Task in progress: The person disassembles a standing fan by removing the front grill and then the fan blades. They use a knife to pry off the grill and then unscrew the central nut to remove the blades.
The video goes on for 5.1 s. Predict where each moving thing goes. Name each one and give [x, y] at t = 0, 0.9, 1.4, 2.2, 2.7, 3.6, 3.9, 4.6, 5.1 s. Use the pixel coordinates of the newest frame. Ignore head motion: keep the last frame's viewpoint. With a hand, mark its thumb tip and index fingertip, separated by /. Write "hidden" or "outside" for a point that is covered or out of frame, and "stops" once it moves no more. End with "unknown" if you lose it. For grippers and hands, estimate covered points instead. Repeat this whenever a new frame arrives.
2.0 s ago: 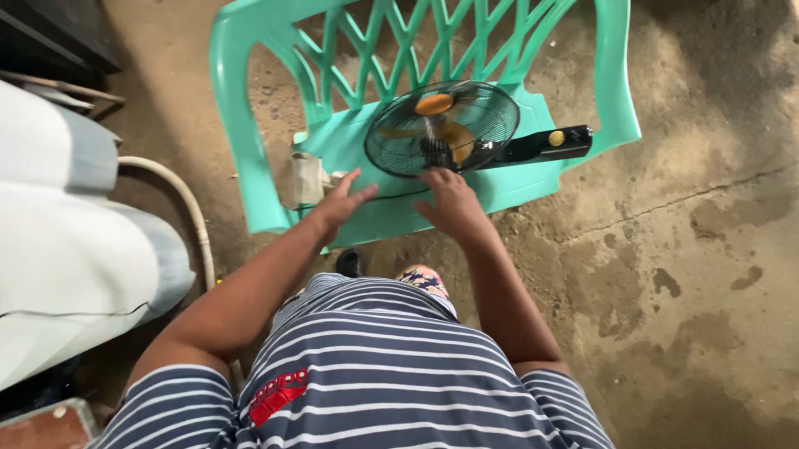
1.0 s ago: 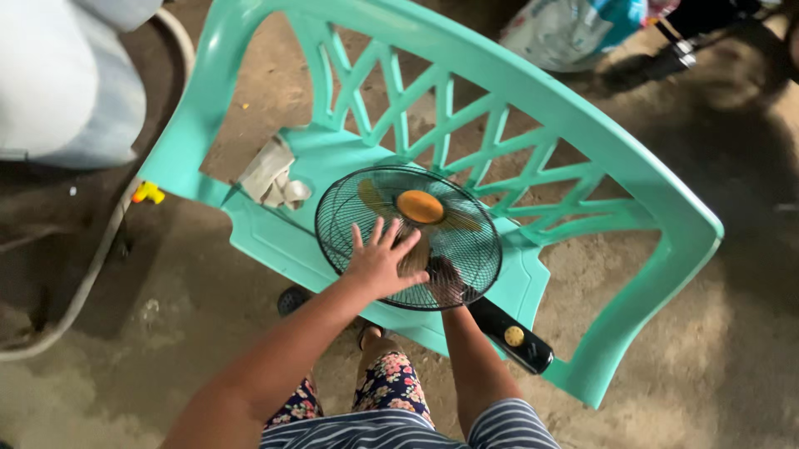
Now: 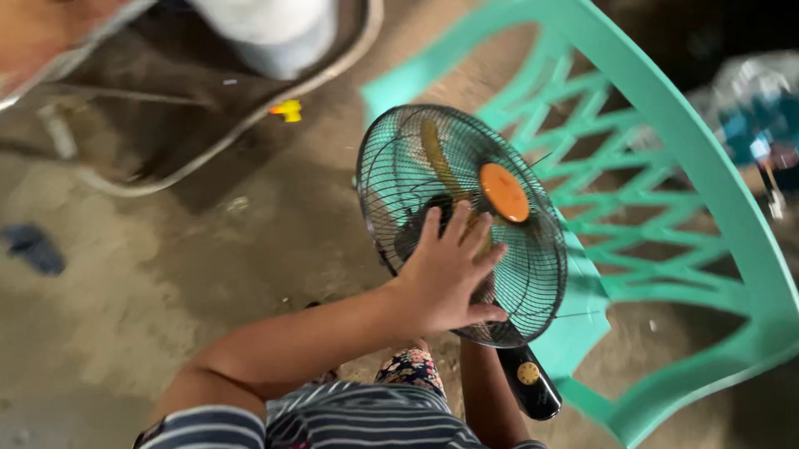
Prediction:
black fan with orange center cap: [464, 231] outside outside outside outside outside outside outside outside
left hand: [503, 318]/[500, 242] outside outside outside outside outside outside outside outside

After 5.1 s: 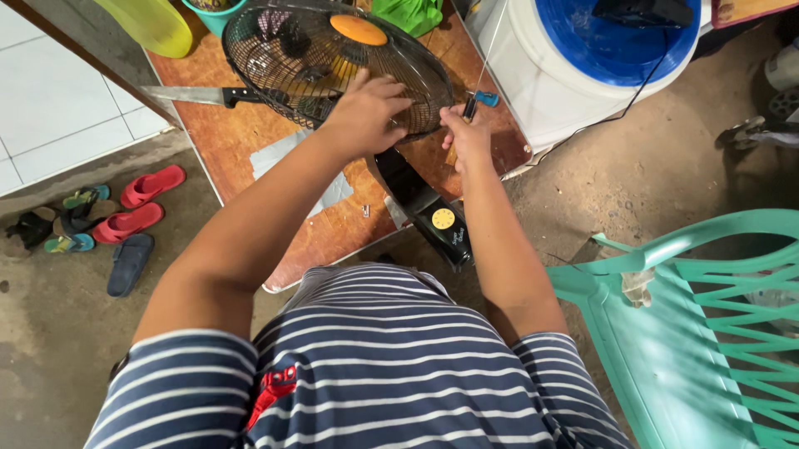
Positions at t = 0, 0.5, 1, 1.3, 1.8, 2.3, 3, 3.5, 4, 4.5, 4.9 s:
black fan with orange center cap: [350, 87] [354, 76] [354, 74] [350, 69] [373, 79] [363, 78] [352, 83] [357, 82] [370, 91] [383, 111] [366, 109]
knife with wooden handle: [471, 106] [479, 112] [421, 205] [419, 215] [438, 148] [440, 142] [422, 145] [467, 192] [475, 240] [467, 246] [473, 202]
left hand: [401, 137]/[408, 101] [443, 121]/[440, 114] [456, 111]/[453, 105] [458, 105]/[453, 100] [473, 70]/[485, 52] [339, 135]/[327, 89] [307, 81]/[292, 94] [307, 78]/[309, 85] [307, 70]/[313, 67] [385, 114]/[387, 99] [429, 136]/[422, 124]
right hand: [444, 111]/[450, 115] [455, 113]/[458, 115] [415, 204]/[414, 202] [415, 214]/[413, 215] [416, 148]/[457, 130] [423, 136]/[458, 120] [409, 141]/[441, 123] [453, 198]/[475, 185] [462, 250]/[474, 235] [448, 251]/[462, 231] [469, 214]/[476, 201]

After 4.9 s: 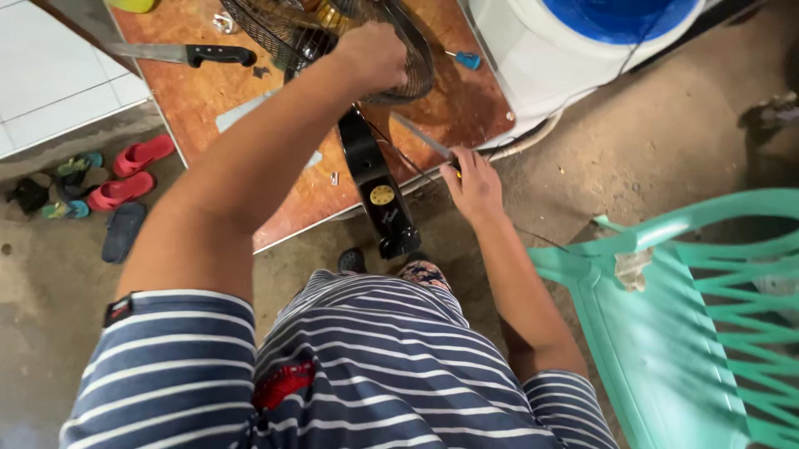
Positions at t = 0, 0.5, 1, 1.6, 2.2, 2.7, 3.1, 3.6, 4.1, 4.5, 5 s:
black fan with orange center cap: [331, 50] [343, 51] [347, 59] [348, 61] [372, 54] [372, 54] [380, 53] [389, 61] [390, 60] [384, 60] [382, 62]
knife with wooden handle: [443, 152] [430, 120] [425, 121] [426, 121] stops
left hand: [402, 83]/[395, 70] [397, 79]/[385, 64] [401, 73]/[383, 69] [404, 75]/[387, 76] [339, 79]/[326, 75] [395, 127]/[392, 120] [401, 118]/[373, 106] [397, 120]/[372, 84] [401, 118]/[368, 89] [398, 116]/[365, 94] [399, 117]/[366, 97]
right hand: [445, 171]/[452, 157] [432, 123]/[438, 121] [431, 123]/[435, 122] [431, 125]/[439, 120] [429, 125]/[436, 117] [430, 126]/[435, 118] [430, 129]/[431, 126] [431, 128]/[432, 123] [431, 128]/[432, 126] [433, 127]/[436, 121] [437, 124]/[441, 117]

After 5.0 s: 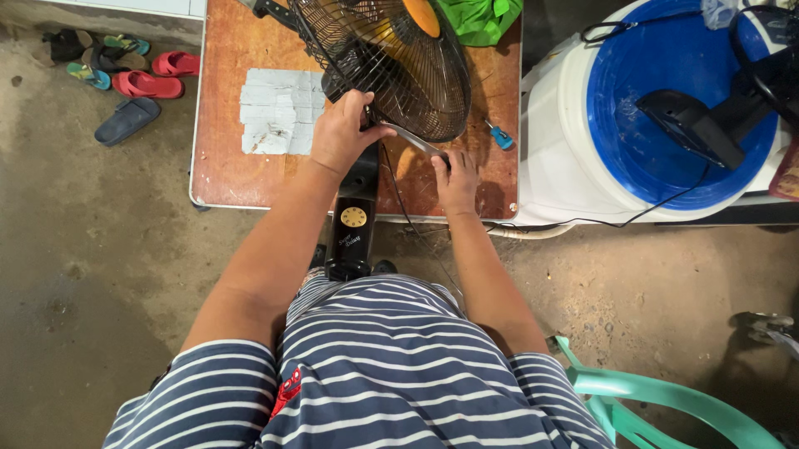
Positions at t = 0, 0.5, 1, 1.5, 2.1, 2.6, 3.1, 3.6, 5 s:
black fan with orange center cap: [385, 72] [387, 70] [391, 71] [388, 75] [393, 72] [389, 68] [378, 59] [382, 55] [391, 63]
knife with wooden handle: [432, 151] [438, 151] [447, 166] [450, 163] [448, 160] [444, 160] [443, 145] [444, 143] [445, 154]
left hand: [394, 133]/[370, 99] [398, 134]/[372, 93] [378, 177]/[349, 134] [398, 176]/[377, 131] [403, 185]/[389, 149] [406, 187]/[396, 158] [410, 202]/[404, 175] [409, 203]/[410, 165] [399, 222]/[404, 179]
right hand: [435, 159]/[443, 155] [437, 158]/[449, 155] [451, 170]/[451, 175] [455, 170]/[462, 174] [453, 171]/[462, 166] [447, 165]/[456, 168] [443, 152]/[460, 154] stops

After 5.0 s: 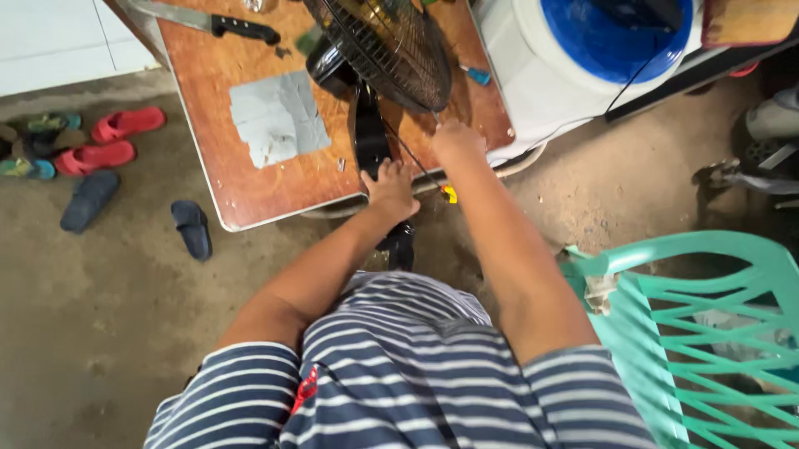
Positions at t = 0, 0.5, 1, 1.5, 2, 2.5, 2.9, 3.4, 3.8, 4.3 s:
black fan with orange center cap: [377, 52] [370, 62] [384, 81] [377, 83] [347, 47] [328, 28] [347, 19] [348, 14] [326, 10] [311, 12]
knife with wooden handle: [439, 127] [478, 168] [522, 172] [502, 167] [494, 115] [435, 94] [449, 98] [449, 98] [463, 105] [454, 78]
left hand: [417, 204]/[408, 164] [409, 223]/[401, 180] [382, 191]/[379, 173] [396, 69]/[358, 12] [346, 29]/outside [338, 19]/outside [356, 29]/outside [390, 85]/outside [360, 38]/outside [343, 7]/outside
right hand: [435, 123]/[449, 122] [484, 179]/[494, 173] [522, 187]/[528, 170] [502, 180]/[507, 154] [481, 124]/[477, 121] [424, 51]/[417, 66] [443, 61]/[443, 66] [440, 62]/[444, 68] [457, 120]/[465, 105] [462, 98]/[458, 70]

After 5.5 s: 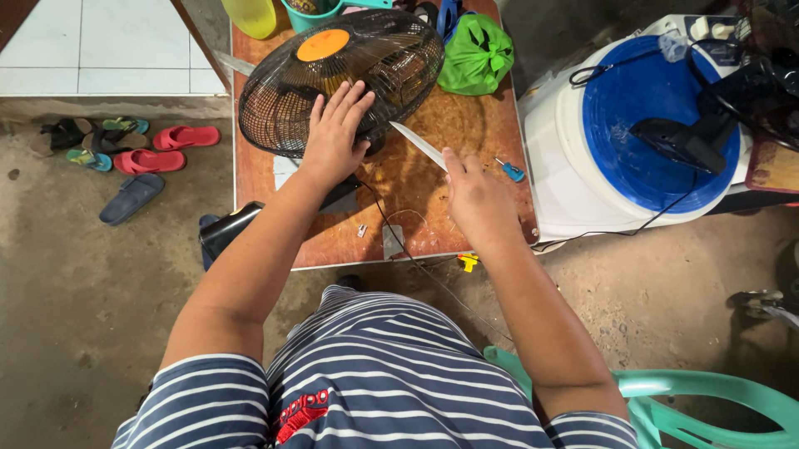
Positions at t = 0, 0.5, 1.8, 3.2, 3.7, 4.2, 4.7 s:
knife with wooden handle: [441, 160] [442, 153] [438, 150] [448, 142] [445, 142] [446, 136] [441, 153]
left hand: [363, 147]/[371, 95] [367, 148]/[373, 98] [381, 141]/[374, 102] [402, 101]/[393, 98] [401, 98]/[392, 97] [402, 98]/[393, 96] [399, 90]/[388, 89]
right hand: [448, 180]/[446, 152] [462, 178]/[452, 145] [452, 168]/[449, 151] [465, 163]/[459, 137] [461, 165]/[456, 138] [456, 153]/[453, 136] [451, 176]/[445, 145]

